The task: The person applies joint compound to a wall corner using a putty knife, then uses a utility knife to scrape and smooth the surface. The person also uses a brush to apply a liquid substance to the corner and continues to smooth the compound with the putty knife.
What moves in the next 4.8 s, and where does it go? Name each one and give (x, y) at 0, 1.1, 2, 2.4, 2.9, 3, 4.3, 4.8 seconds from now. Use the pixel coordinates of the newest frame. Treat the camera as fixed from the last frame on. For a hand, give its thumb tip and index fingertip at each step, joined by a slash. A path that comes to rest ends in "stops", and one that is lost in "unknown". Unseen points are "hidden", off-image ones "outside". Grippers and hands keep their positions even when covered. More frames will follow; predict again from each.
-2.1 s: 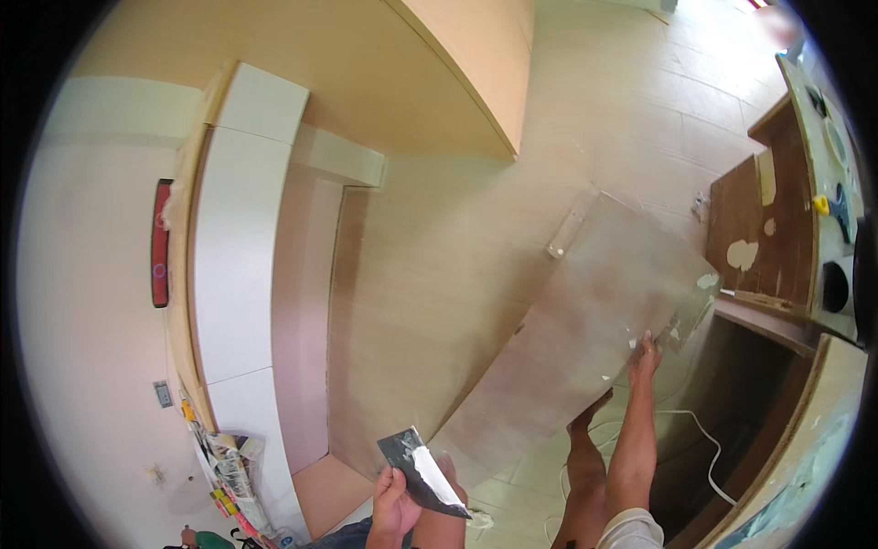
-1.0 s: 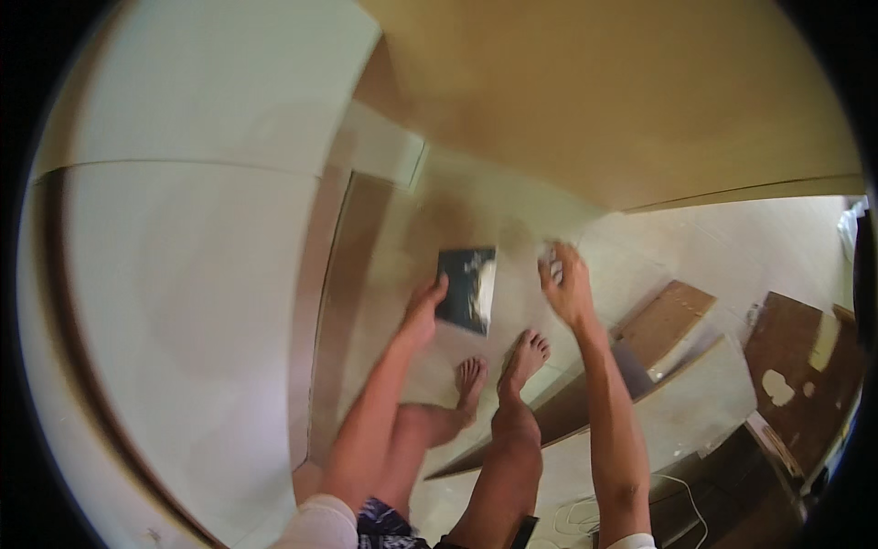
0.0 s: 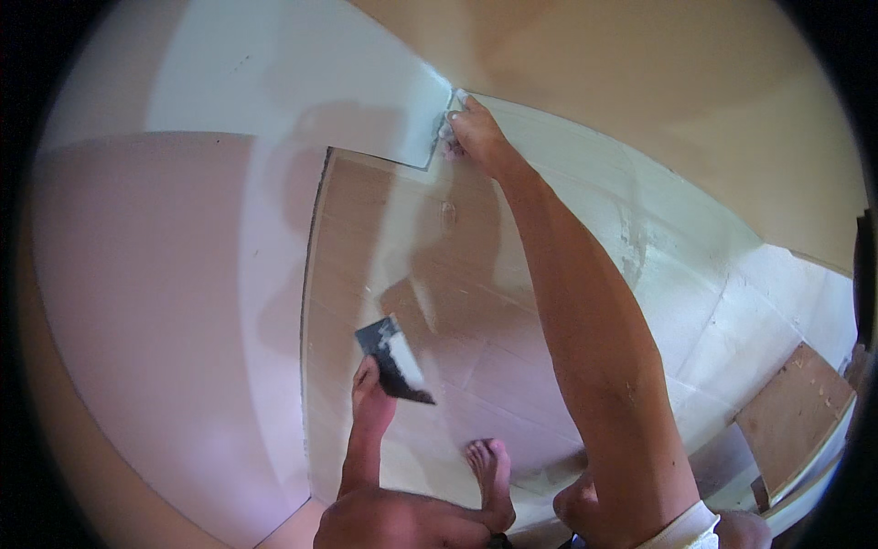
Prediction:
dark putty scraper with white compound: (394, 360) (393, 339) (393, 334) (439, 341) (589, 356) (577, 356) hidden hidden
left hand: (368, 362)/(381, 348) (378, 343)/(389, 331) (374, 342)/(382, 338) (402, 335)/(417, 319) (531, 315)/(542, 314) (525, 320)/(533, 321) (777, 516)/(773, 492) unknown
right hand: (451, 116)/(450, 99) (460, 98)/(458, 86) (464, 143)/(467, 133) (540, 227)/(541, 215) (749, 395)/(754, 376) (751, 398)/(756, 380) outside outside

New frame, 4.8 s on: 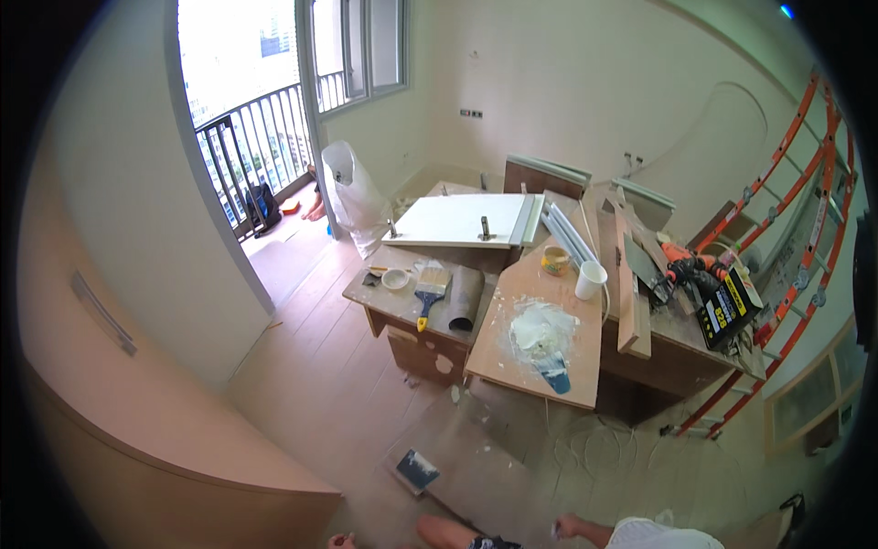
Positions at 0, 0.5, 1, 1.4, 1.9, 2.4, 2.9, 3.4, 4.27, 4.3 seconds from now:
left hand: (349, 538)/(341, 536) (345, 499)/(340, 506) (448, 485)/(446, 477) (595, 534)/(596, 516) outside/(746, 548) (670, 330)/(668, 331) (652, 321)/(650, 323) (640, 403)/(631, 408) (710, 510)/(699, 518) (709, 512)/(699, 520)
right hand: (552, 534)/(553, 533) (533, 530)/(534, 529) outside (653, 546)/(641, 528) outside (737, 536)/(730, 534) (749, 487)/(746, 489) (770, 314)/(768, 312) (727, 317)/(724, 311) (728, 315)/(726, 309)

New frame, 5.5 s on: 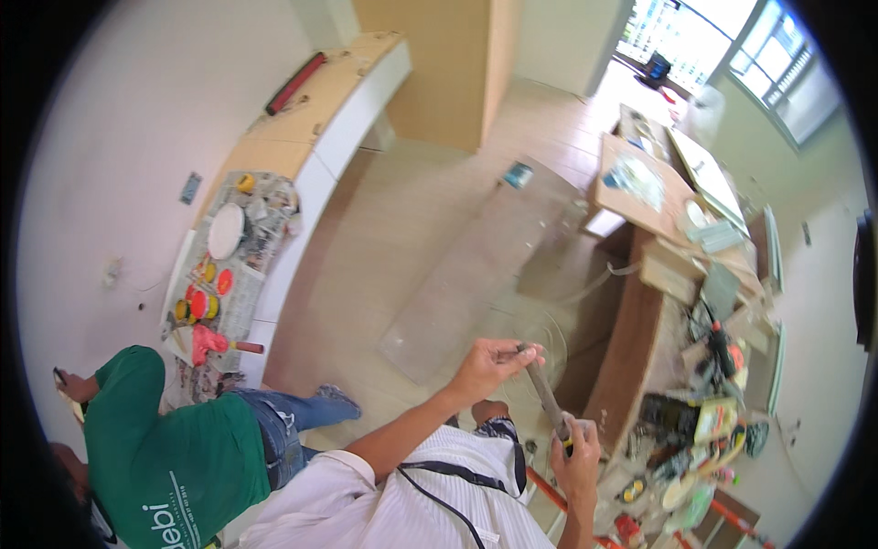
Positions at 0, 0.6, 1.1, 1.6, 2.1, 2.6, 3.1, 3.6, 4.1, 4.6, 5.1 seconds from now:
metal file with black and yellow handle: (547, 398) (460, 231) (410, 161) (398, 158) stops
left hand: (532, 356)/(537, 352) (339, 263)/(338, 264) (392, 181)/(395, 188) (387, 182)/(379, 182) (386, 191)/(373, 175) stops
right hand: (559, 442)/(567, 415) (462, 233)/(460, 228) (409, 158)/(412, 159) (395, 157)/(398, 158) stops

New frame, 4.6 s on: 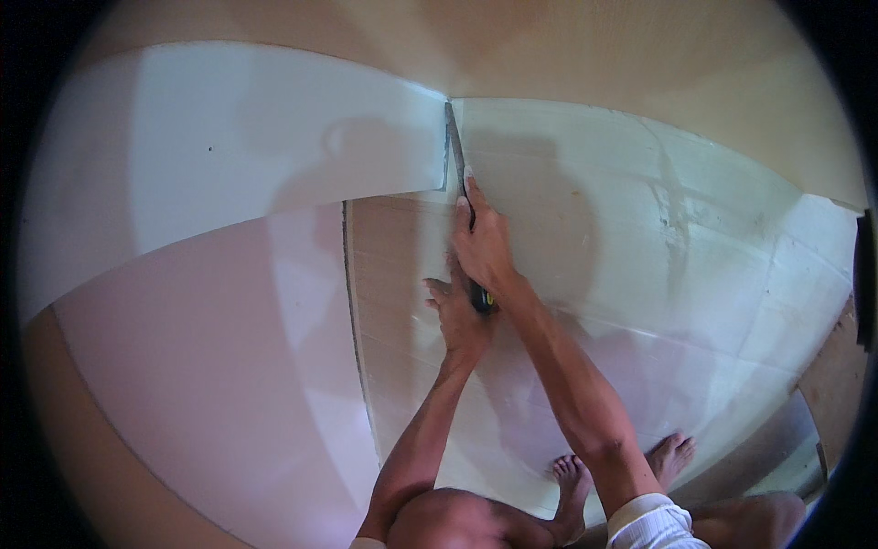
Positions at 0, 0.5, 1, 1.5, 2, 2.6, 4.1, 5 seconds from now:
metal file with black and yellow handle: (466, 205) (473, 205) (471, 206) (471, 211) (462, 213) (458, 229) (457, 222) (462, 202)
left hand: (500, 306)/(449, 259) (503, 304)/(447, 258) (502, 306)/(447, 260) (501, 306)/(448, 257) (494, 340)/(458, 282) stops
right hand: (464, 206)/(472, 180) (467, 202)/(474, 178) (469, 208)/(474, 184) (468, 206)/(474, 180) (459, 215)/(469, 188) (456, 236)/(466, 206) (456, 228)/(466, 197) (459, 204)/(470, 177)

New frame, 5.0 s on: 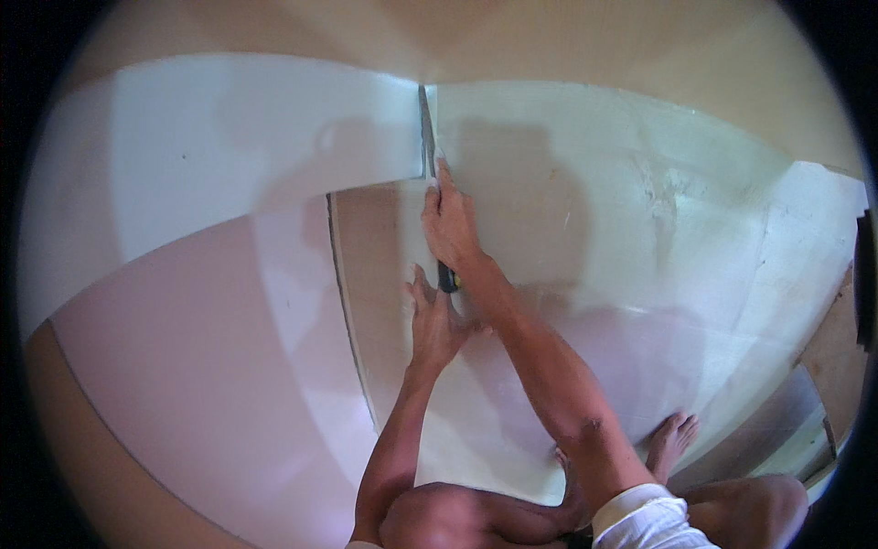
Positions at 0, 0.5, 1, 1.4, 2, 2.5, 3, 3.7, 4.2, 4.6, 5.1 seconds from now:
metal file with black and yellow handle: (435, 187) (439, 187) (439, 197) (443, 181) (446, 180) (442, 186) (443, 180) (428, 187) (415, 186) (432, 189) (429, 185)
right hand: (432, 189)/(442, 161) (435, 190)/(443, 163) (435, 196)/(445, 167) (439, 183)/(447, 156) (440, 181)/(447, 153) (434, 181)/(443, 149) (439, 176)/(449, 146) (422, 182)/(435, 150) (407, 180)/(424, 152) (426, 190)/(436, 159) (421, 182)/(433, 148)

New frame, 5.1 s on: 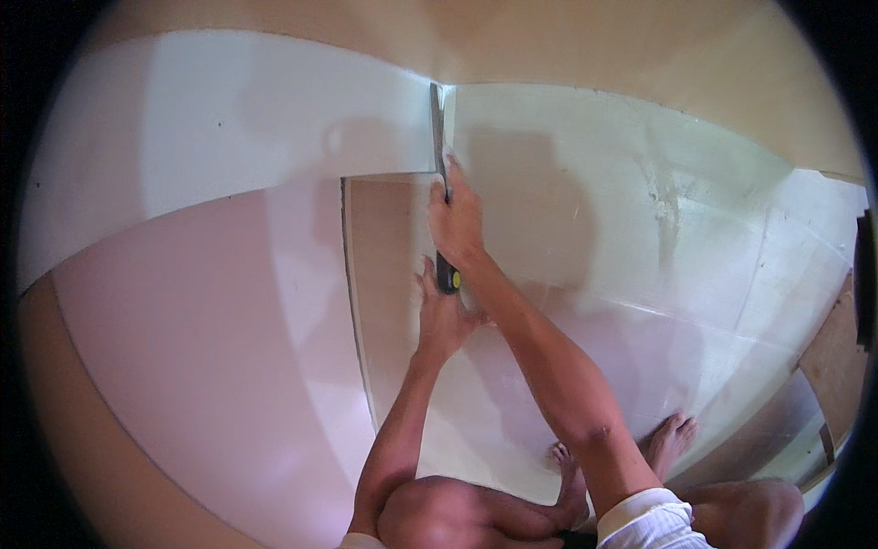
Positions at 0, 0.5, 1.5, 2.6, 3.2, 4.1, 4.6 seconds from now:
metal file with black and yellow handle: (443, 187) (468, 204) (452, 190) (438, 192) (438, 188) (429, 187) (428, 185)
left hand: (488, 318)/(453, 257) (498, 325)/(451, 255) (468, 266)/(398, 213) (445, 254)/(400, 210) (450, 249)/(407, 209) (446, 245)/(399, 213) (457, 249)/(422, 210)
right hand: (435, 183)/(448, 152) (460, 185)/(461, 175) (459, 125)/(446, 140) (441, 123)/(442, 111) (448, 118)/(450, 105) (437, 120)/(436, 109) (439, 117)/(442, 103)

